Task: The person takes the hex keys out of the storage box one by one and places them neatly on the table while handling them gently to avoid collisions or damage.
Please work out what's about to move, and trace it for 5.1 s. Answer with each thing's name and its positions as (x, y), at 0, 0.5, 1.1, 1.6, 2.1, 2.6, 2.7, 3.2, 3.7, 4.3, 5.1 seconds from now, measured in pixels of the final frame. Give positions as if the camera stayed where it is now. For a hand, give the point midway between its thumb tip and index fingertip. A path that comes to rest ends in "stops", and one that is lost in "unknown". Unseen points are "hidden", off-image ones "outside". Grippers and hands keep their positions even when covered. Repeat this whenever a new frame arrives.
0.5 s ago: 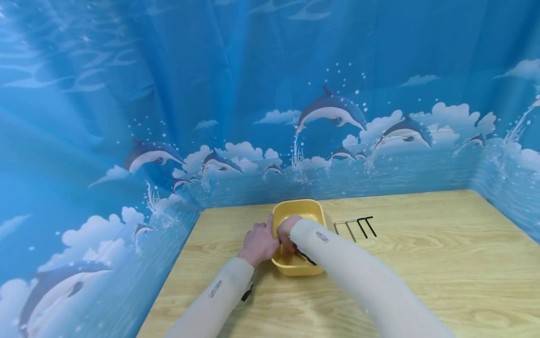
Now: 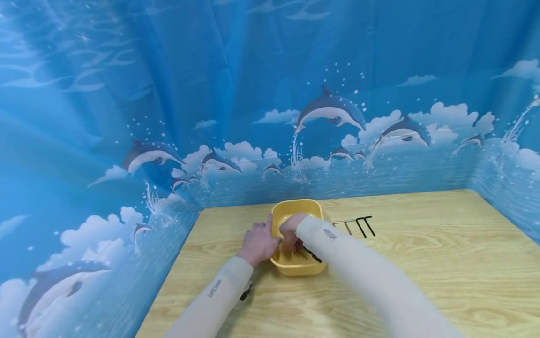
silver-gray hex key: (301, 251) (306, 238) (339, 224) (367, 220) (383, 226) (385, 227) (385, 227) (380, 222) (380, 223) (379, 225) hidden
right hand: (293, 247) (303, 236) (337, 220) (366, 221) (382, 224) (384, 226) (383, 226) (379, 222) (379, 223) (378, 223) (322, 218)

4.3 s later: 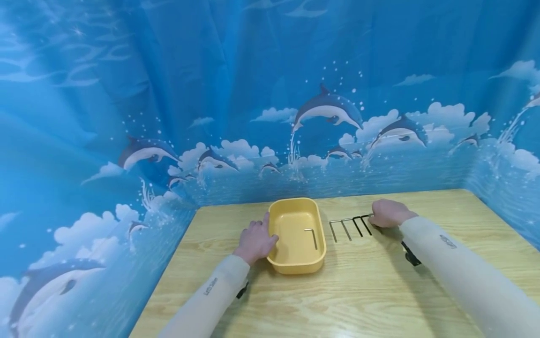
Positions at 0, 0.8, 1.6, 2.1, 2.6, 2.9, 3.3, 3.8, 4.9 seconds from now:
silver hex key: (314, 238) (314, 238) hidden hidden hidden hidden hidden hidden (343, 216)
right hand: (375, 222) (319, 217) (297, 225) (300, 233) (293, 232) (294, 233) (295, 236) (298, 227) (339, 216)

